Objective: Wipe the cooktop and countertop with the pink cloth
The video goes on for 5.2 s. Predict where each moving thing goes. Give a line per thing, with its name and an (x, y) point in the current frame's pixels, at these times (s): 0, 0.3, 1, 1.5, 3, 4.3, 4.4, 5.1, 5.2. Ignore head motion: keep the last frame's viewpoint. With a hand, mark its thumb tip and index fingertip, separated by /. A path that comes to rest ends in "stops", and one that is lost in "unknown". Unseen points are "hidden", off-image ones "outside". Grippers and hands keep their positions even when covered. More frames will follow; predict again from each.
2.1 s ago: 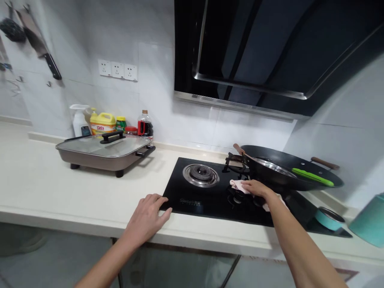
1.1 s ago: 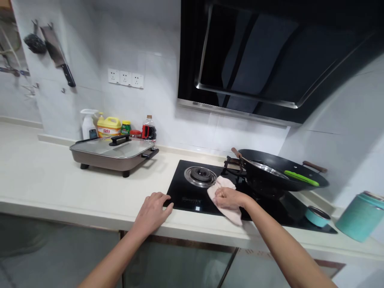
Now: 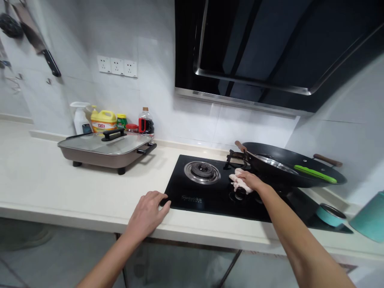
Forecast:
pink cloth: (241, 182) (242, 183) (246, 186) (249, 193) (294, 227) (177, 221) (178, 222) (223, 193) (225, 189)
left hand: (168, 202)/(168, 199) (168, 202)/(169, 199) (167, 201)/(169, 199) (168, 201)/(169, 199) (169, 202)/(169, 198) (166, 196)/(166, 196) (166, 196)/(166, 196) (167, 207)/(169, 204) (162, 210)/(166, 206)

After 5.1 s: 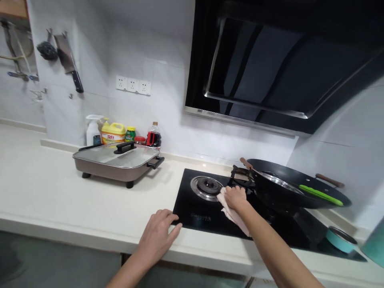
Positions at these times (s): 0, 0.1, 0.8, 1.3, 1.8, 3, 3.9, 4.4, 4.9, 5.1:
pink cloth: (231, 210) (233, 207) (206, 175) (186, 179) (202, 207) (194, 245) (161, 232) (234, 240) (283, 247) (241, 239)
left hand: (179, 224)/(180, 221) (174, 228)/(177, 223) (146, 214)/(145, 212) (143, 211)/(143, 212) (142, 211)/(143, 212) (142, 209)/(143, 211) (140, 204)/(141, 208) (142, 204)/(141, 207) (142, 207)/(143, 209) (143, 208)/(143, 210)
right hand: (226, 196)/(227, 193) (227, 195)/(228, 192) (204, 175)/(203, 173) (184, 185)/(180, 184) (200, 218)/(190, 210) (197, 252)/(196, 234) (154, 253)/(159, 231) (238, 254)/(237, 233) (282, 251)/(284, 235) (243, 247)/(245, 232)

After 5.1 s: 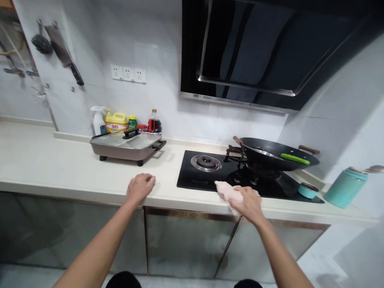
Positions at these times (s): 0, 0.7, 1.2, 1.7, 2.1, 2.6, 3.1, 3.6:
pink cloth: (230, 195) (173, 209) (228, 214) (284, 219) (253, 233) (196, 188) (200, 186) (203, 181)
left hand: (153, 178)/(153, 181) (151, 176)/(150, 179) (151, 176)/(149, 178) (151, 176)/(150, 178) (152, 177)/(151, 181) (149, 177)/(151, 182) (172, 176)/(173, 174) (222, 184)/(218, 177)
right hand: (231, 199)/(234, 190) (175, 215)/(172, 211) (234, 220)/(230, 217) (291, 230)/(288, 225) (257, 224)/(254, 220) (199, 170)/(198, 174) (259, 184)/(256, 185) (260, 189)/(259, 187)

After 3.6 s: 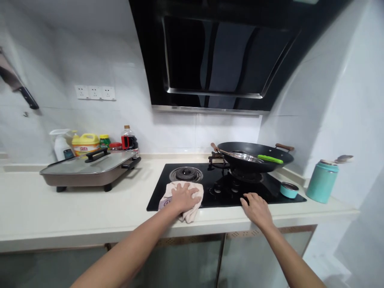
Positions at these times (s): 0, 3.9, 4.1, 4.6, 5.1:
pink cloth: (182, 199) (131, 224) (125, 236) (126, 213) (51, 234)
left hand: (201, 200)/(198, 192) (144, 218)/(146, 205) (139, 233)/(143, 214) (141, 207)/(140, 197) (70, 219)/(69, 213)
right hand: (243, 199)/(243, 196) (245, 202)/(246, 200) (234, 201)/(234, 201) (184, 212)/(185, 205) (184, 215)/(186, 205)

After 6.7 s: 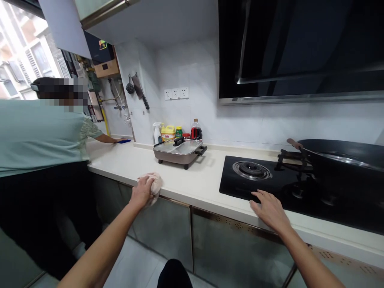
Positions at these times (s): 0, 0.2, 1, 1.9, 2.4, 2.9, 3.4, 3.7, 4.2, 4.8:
pink cloth: (152, 186) (152, 186) (223, 204) (225, 206) (253, 213) (325, 236) (216, 204) (225, 205) (319, 232) (313, 231)
left hand: (152, 196)/(156, 181) (152, 194)/(155, 181) (238, 214)/(241, 203) (205, 178)/(207, 181) (204, 181)/(205, 183) (211, 183)/(210, 185) (209, 180)/(209, 185) (210, 182)/(209, 186) (212, 185)/(210, 188) (212, 185)/(210, 188)
right hand: (253, 201)/(252, 194) (253, 200)/(252, 194) (241, 204)/(236, 196) (210, 218)/(210, 192) (248, 220)/(239, 207) (300, 240)/(300, 220) (203, 215)/(202, 193) (219, 217)/(214, 199) (312, 243)/(306, 225) (296, 238)/(296, 218)

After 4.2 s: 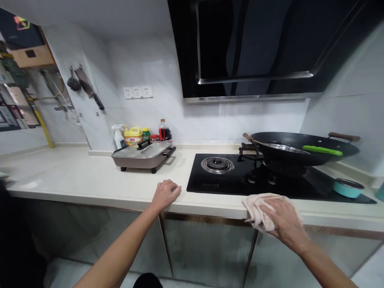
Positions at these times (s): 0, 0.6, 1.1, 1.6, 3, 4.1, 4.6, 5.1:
pink cloth: (267, 211) (263, 211) (257, 210) (334, 216) (236, 197) (189, 196) (238, 198) (285, 194)
right hand: (263, 221)/(258, 207) (252, 220)/(251, 203) (259, 219)/(249, 207) (329, 223)/(320, 206) (235, 187)/(236, 178) (178, 192)/(181, 185) (233, 192)/(234, 186) (281, 185)/(285, 182)

